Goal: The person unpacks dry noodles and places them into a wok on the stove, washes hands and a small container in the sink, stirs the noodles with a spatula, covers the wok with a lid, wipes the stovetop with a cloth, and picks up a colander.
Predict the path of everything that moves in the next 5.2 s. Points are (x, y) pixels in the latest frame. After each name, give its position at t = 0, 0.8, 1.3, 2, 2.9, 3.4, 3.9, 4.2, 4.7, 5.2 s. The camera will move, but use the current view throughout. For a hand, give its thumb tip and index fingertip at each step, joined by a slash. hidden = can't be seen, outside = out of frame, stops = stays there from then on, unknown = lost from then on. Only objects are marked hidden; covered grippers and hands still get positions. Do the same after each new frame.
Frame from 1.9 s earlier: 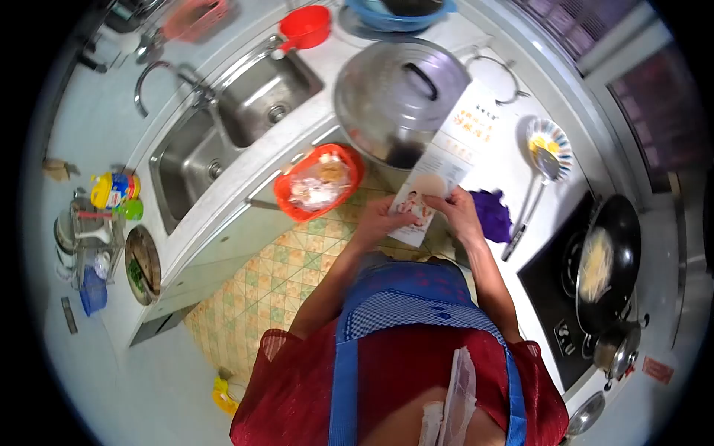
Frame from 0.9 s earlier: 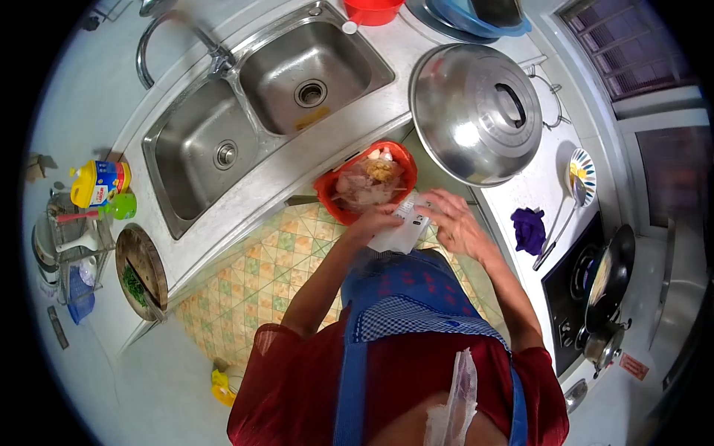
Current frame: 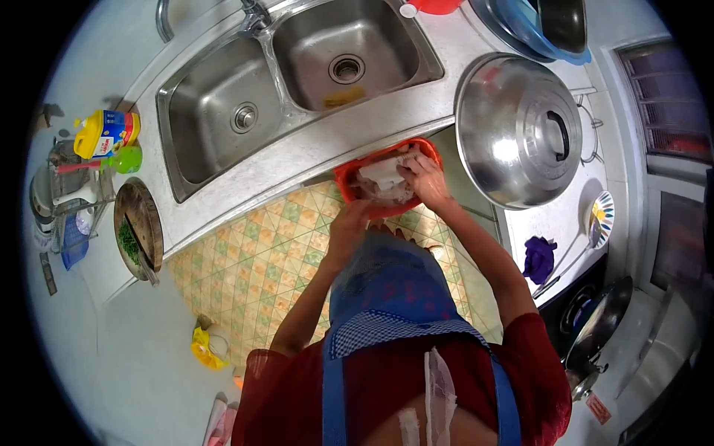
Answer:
chrome faucet lever: hidden hidden hidden hidden (282, 21) (282, 21) (257, 32) (221, 30) (236, 30) (249, 29)
left hand: (366, 214)/(367, 201) (389, 193)/(373, 166) (386, 193)/(378, 161) (390, 196)/(394, 168) (344, 201)/(351, 200) (161, 150)/(165, 163) (178, 89)/(182, 92) (209, 61)/(223, 54) (212, 70)/(231, 67) (252, 102)/(259, 107)
right hand: (409, 177)/(401, 167) (384, 183)/(380, 167) (380, 183)/(381, 175) (440, 225)/(439, 200) (446, 235)/(440, 233) (241, 24)/(251, 18) (245, 30)/(260, 32) (195, 68)/(203, 61) (213, 70)/(223, 66) (260, 23)/(258, 29)

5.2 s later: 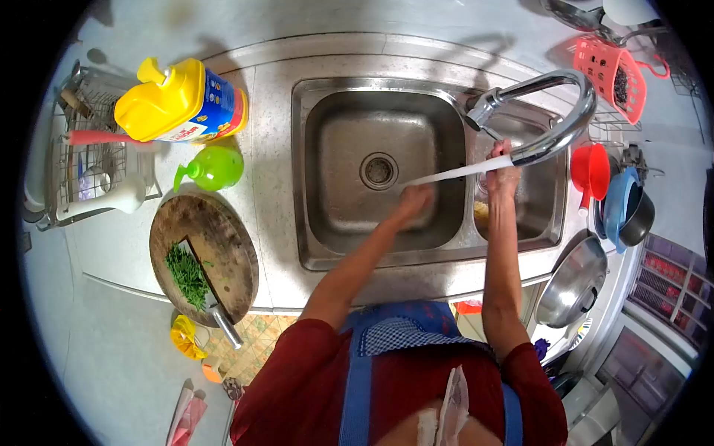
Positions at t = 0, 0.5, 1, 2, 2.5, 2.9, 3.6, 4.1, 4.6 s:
metal sink strainer cup: (378, 171) (379, 170) (430, 211) (488, 249) (488, 252) (485, 261) (548, 357) (503, 324) (503, 318)
left hand: (426, 187)/(427, 192) (366, 187)/(373, 175) (431, 213)/(436, 207) (435, 265)/(448, 253) (435, 264)/(445, 253) (429, 269)/(438, 260) (443, 285)/(450, 276) (451, 300)/(459, 290) (459, 296)/(465, 284)
right hand: (506, 140)/(500, 143) (507, 160)/(500, 155) (429, 241)/(455, 207) (487, 267)/(512, 244) (490, 269)/(510, 247) (475, 275)/(503, 251) (535, 358)/(555, 360) (499, 328)/(513, 321) (505, 322)/(516, 315)

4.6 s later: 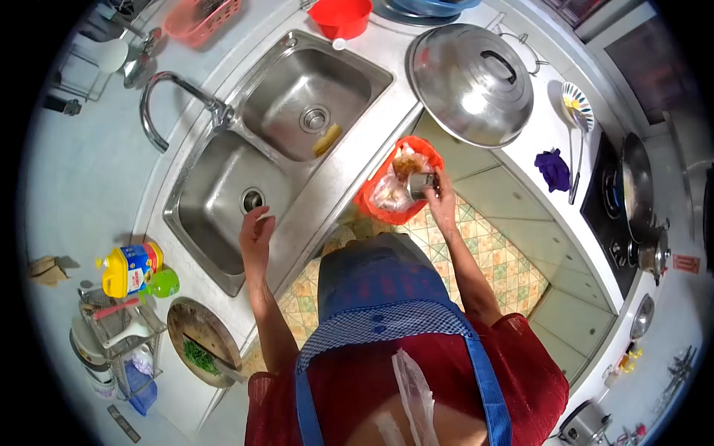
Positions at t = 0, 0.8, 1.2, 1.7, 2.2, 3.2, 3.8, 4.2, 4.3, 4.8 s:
metal sink strainer cup: (422, 186) (443, 197) (444, 194) (453, 182) (450, 182) (422, 187) (438, 185) (435, 188) (434, 188) (440, 186)
left hand: (273, 220)/(268, 209) (434, 194)/(426, 184) (434, 192)/(432, 179) (408, 194)/(407, 187) (403, 196)/(406, 190) (424, 198)/(422, 189) (403, 192)/(398, 182) (415, 191)/(412, 184) (416, 191)/(413, 186) (405, 197)/(405, 190)
right hand: (428, 186)/(437, 168) (468, 197)/(450, 169) (470, 199)/(454, 169) (477, 183)/(462, 158) (466, 177)/(450, 159) (438, 183)/(418, 164) (456, 181)/(442, 164) (452, 184)/(442, 169) (450, 185)/(440, 169) (459, 183)/(445, 169)

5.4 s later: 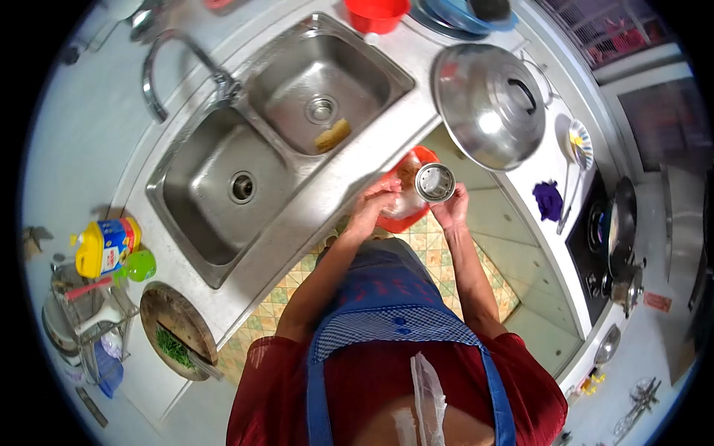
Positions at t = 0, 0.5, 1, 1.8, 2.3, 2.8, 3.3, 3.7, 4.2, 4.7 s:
metal sink strainer cup: (434, 183) (259, 179) (234, 153) (246, 182) (236, 195) (238, 183) (233, 189) (238, 194) (237, 203) (231, 197)
yellow sponge: (332, 135) (332, 135) (332, 135) (280, 130) (266, 154) (254, 175) (225, 179) (264, 173) (271, 174) (243, 168)
chrome faucet lever: hidden (217, 93) (228, 100) stops
left hand: (391, 192)/(396, 183) (249, 188)/(245, 166) (213, 160)/(218, 157) (227, 184)/(228, 181) (203, 190)/(221, 178) (205, 182)/(213, 177) (220, 189)/(219, 185) (224, 199)/(217, 178) (219, 207)/(223, 202) (213, 209)/(215, 204)
right hand: (451, 182)/(433, 166) (257, 128)/(249, 112) (235, 100)/(244, 92) (271, 134)/(270, 124) (219, 192)/(214, 189) (226, 170)/(226, 174) (206, 182)/(205, 172) (215, 171)/(223, 172) (237, 172)/(240, 174) (209, 170)/(208, 173)

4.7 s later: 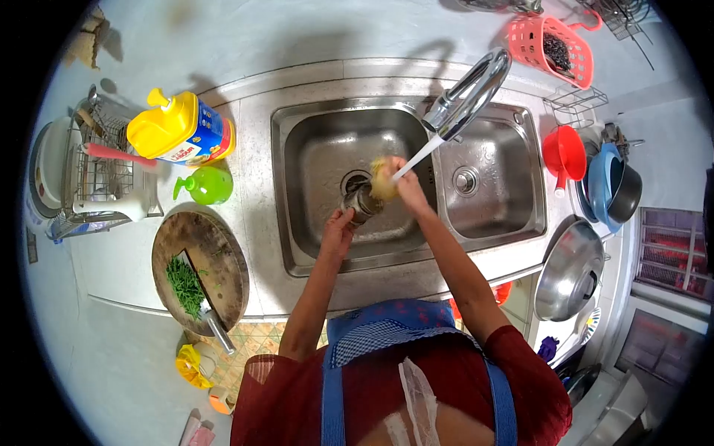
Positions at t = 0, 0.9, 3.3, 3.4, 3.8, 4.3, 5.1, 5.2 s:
metal sink strainer cup: (363, 202) (358, 187) (358, 187) (358, 187) (358, 187) (358, 187) hidden hidden
yellow sponge: (383, 180) (471, 198) (471, 198) (471, 198) (471, 198) hidden hidden hidden
purple cloth: (548, 349) (548, 349) (548, 349) (548, 349) (548, 349) (546, 346) (568, 354) (569, 361)
left hand: (354, 211)/(356, 205) (390, 172)/(397, 165) (432, 223)/(423, 221) (406, 223)/(403, 217) (469, 234)/(475, 217) (537, 355)/(536, 346) (582, 357)/(579, 357) (589, 365)/(589, 359)
right hand: (380, 175)/(376, 175) (393, 158)/(384, 160) (508, 246)/(501, 241) (446, 247)/(444, 237) (510, 305)/(514, 291) (549, 350)/(556, 348) (572, 364)/(574, 358) (573, 366)/(574, 356)

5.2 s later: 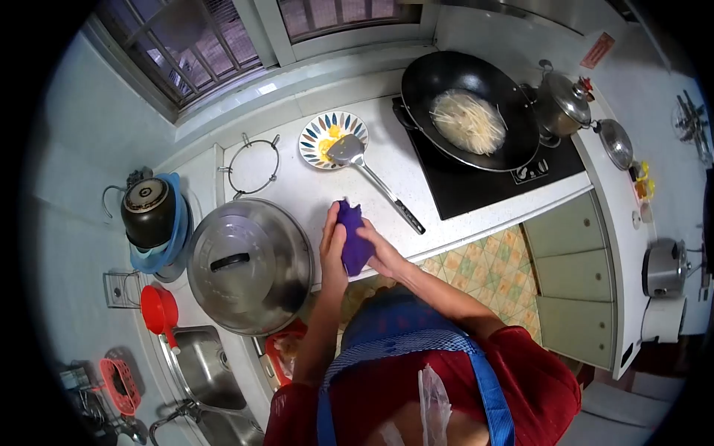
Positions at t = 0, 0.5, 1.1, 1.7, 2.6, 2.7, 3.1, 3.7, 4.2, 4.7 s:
purple cloth: (354, 237) (354, 216) (356, 232) (356, 231) (355, 232) (356, 232) (354, 232) (355, 230) hidden hidden
metal spatula: (377, 182) (377, 182) (377, 179) (538, 130) (527, 130) (534, 133) (537, 144) (517, 125) stops
left hand: (331, 224)/(333, 206) (358, 223)/(337, 206) (373, 238)/(357, 217) (379, 235)/(354, 213) stops
right hand: (359, 229)/(349, 220) (354, 220)/(344, 212) (403, 210)/(402, 193) (547, 158)/(546, 141) (546, 156)/(539, 147) (551, 158)/(544, 151) (554, 165)/(547, 157) (546, 154)/(536, 137) (535, 153)/(528, 133) (528, 148)/(521, 127)

